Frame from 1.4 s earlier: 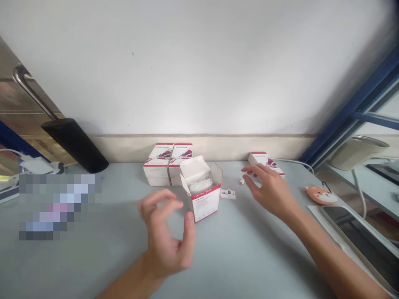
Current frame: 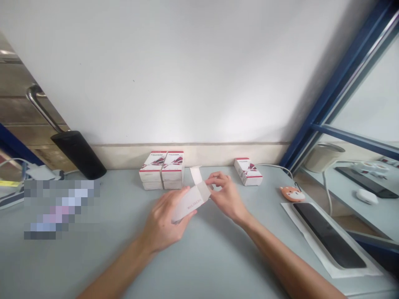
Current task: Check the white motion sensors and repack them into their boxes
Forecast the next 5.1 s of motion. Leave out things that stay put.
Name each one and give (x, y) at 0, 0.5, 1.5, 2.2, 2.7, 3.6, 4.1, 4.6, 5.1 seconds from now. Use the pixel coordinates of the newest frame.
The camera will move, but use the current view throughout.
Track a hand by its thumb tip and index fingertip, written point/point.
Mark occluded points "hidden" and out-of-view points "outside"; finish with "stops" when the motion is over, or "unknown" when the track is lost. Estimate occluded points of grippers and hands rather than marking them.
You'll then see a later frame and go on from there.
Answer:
open red and white cardboard box: (193, 199) (200, 180) (204, 177) stops
white motion sensor with antenna: (215, 173) (228, 166) (201, 196) (204, 203) (190, 208) (197, 213) (194, 212) stops
clear plastic bag: (217, 171) (230, 165) (204, 193) (220, 168) (213, 168) (204, 166) stops
left hand: (190, 206)/(189, 189) (198, 189)/(202, 172) (200, 198)/(209, 196) (195, 201)/(209, 202) (186, 193)/(202, 202) (191, 205)/(202, 209) (190, 201)/(202, 217) (187, 206)/(204, 213) (188, 206)/(202, 213)
right hand: (204, 188)/(201, 187) (245, 154)/(240, 157) (216, 172)/(215, 176) (233, 138)/(233, 137) (222, 150)/(223, 153) (231, 164)/(229, 173) (258, 150)/(257, 154) (262, 149)/(265, 157) (259, 153)/(259, 155)

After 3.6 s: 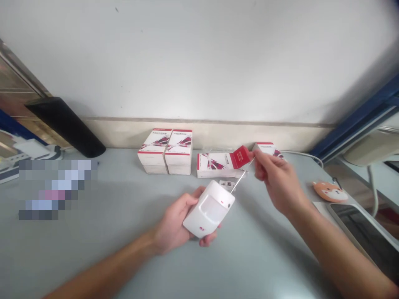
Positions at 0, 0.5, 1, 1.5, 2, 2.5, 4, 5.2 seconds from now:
white motion sensor with antenna: (209, 211) (205, 209) (204, 212) (204, 213) (203, 213) (201, 209) (208, 212) (201, 212)
left hand: (200, 199)/(214, 204) (199, 193)/(214, 215) (196, 200)/(216, 209) (196, 200)/(214, 209) (196, 200)/(212, 208) (193, 197)/(212, 204) (206, 191)/(220, 219) (200, 194)/(213, 212)
right hand: (257, 150)/(252, 162) (300, 133)/(293, 138) (306, 130)/(304, 143) (300, 136)/(297, 140) (292, 138)/(297, 149) (249, 164)/(255, 175) (311, 140)/(315, 144) (307, 141)/(312, 136)

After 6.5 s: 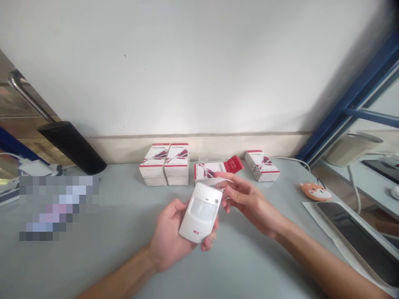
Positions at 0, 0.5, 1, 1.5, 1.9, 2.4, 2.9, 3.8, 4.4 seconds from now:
white motion sensor with antenna: (201, 213) (201, 206) (190, 197) (189, 199) (197, 209) (200, 214) (203, 215) (203, 210) (200, 207)
clear plastic bag: (211, 160) (211, 160) (215, 161) (220, 162) (222, 172) (222, 171) (225, 171) (222, 167) (219, 167)
left hand: (192, 203)/(216, 210) (192, 204)/(204, 193) (183, 198)/(190, 188) (180, 199)/(197, 193) (191, 206)/(209, 205) (191, 206)/(213, 212) (192, 206)/(215, 196) (194, 204)/(205, 183) (191, 202)/(210, 196)
right hand: (224, 190)/(215, 180) (215, 200)/(211, 181) (216, 155)/(216, 150) (240, 154)/(234, 156) (236, 173)/(231, 173) (239, 169)/(236, 169) (242, 167)/(239, 168) (239, 172)/(234, 171) (239, 175)/(231, 163)

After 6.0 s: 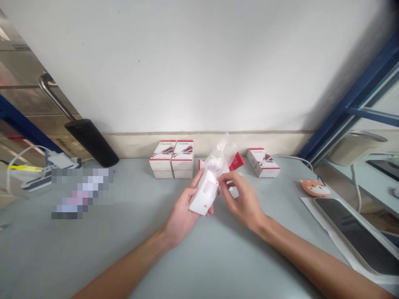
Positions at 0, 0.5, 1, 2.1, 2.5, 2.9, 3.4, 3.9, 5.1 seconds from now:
open red and white cardboard box: (218, 168) (218, 168) (218, 168) (218, 168) (218, 168) (218, 168) (218, 168) (218, 168) (231, 166)
white motion sensor with antenna: (204, 193) (205, 193) (204, 193) (210, 186) (212, 190) (196, 177) (202, 180) (209, 195) (279, 133)
clear plastic bag: (219, 158) (220, 158) (215, 166) (214, 177) (213, 186) (199, 178) (206, 180) (211, 193) (279, 133)
left hand: (197, 186)/(203, 171) (199, 186)/(201, 171) (200, 185)/(202, 174) (205, 196)/(206, 176) (210, 206)/(208, 183) (193, 175)/(202, 173) (197, 180)/(190, 165) (213, 204)/(214, 180) (246, 168)/(238, 145)
right hand: (222, 185)/(218, 184) (221, 185)/(214, 175) (218, 191)/(209, 185) (215, 197)/(212, 194) (217, 203)/(211, 195) (223, 178)/(225, 188) (224, 175)/(224, 181) (223, 180)/(225, 187) (289, 135)/(292, 140)

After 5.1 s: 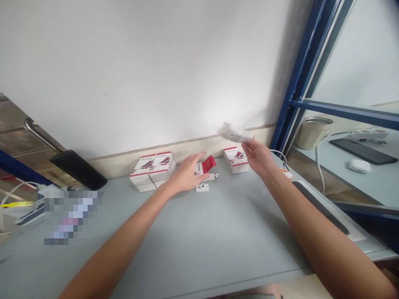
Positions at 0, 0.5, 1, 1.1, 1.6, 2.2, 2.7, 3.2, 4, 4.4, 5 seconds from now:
open red and white cardboard box: (203, 170) (186, 170) (170, 198) (170, 200) (172, 201) (174, 200) (178, 199) (178, 196) (175, 195) stops
white motion sensor with antenna: (237, 135) (214, 134) (161, 172) (164, 178) (160, 177) (163, 172) (173, 170) (179, 184) (176, 187) (173, 187) hidden
clear plastic bag: (237, 135) (214, 134) (161, 172) (164, 178) (161, 177) (163, 172) (173, 170) (179, 184) (176, 187) (172, 185) hidden
white rectangular mounting bracket: (202, 188) (202, 188) (202, 188) (202, 188) (202, 188) (202, 188) (202, 188) (202, 188) (202, 188) (202, 188) (162, 189)
left hand: (210, 171)/(205, 151) (185, 170)/(179, 148) (160, 185)/(171, 179) (161, 188)/(174, 182) (142, 177)/(145, 168) (163, 164)/(153, 167) (176, 169)/(170, 171) (172, 192)/(179, 186) (166, 200)/(173, 203) (163, 197)/(164, 193) (171, 207)/(166, 199)
right hand: (244, 136)/(248, 139) (222, 146)/(224, 148) (176, 173)/(183, 183) (178, 174)/(185, 182) (182, 176)/(184, 181) (184, 185)/(182, 178) (179, 191)/(179, 174) (210, 170)/(206, 167) (185, 194)/(179, 190) (202, 174)/(198, 167) (178, 186)/(168, 190)

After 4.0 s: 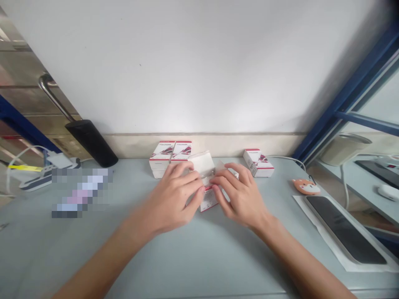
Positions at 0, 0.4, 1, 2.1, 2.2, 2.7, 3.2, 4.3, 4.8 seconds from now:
white rectangular mounting bracket: (222, 186) (222, 186) (198, 178) (206, 182) (207, 183) (207, 185) stops
small white mounting peg: (237, 175) (237, 175) hidden (236, 182) (236, 180) hidden hidden (216, 178) hidden
left hand: (199, 191)/(204, 195) (192, 187)/(196, 183) (198, 199)/(198, 190) (200, 198)/(203, 190) (202, 200)/(205, 191) (206, 204)/(207, 184) (205, 203)/(204, 180) (202, 203)/(196, 170) (203, 201)/(198, 171)
right hand: (216, 189)/(209, 183) (236, 170)/(232, 162) (218, 179)/(206, 181) (238, 178)/(236, 178) (236, 180)/(235, 181) (220, 175)/(219, 171) (223, 187)/(213, 176) (224, 183)/(219, 172) (219, 188)/(213, 179)

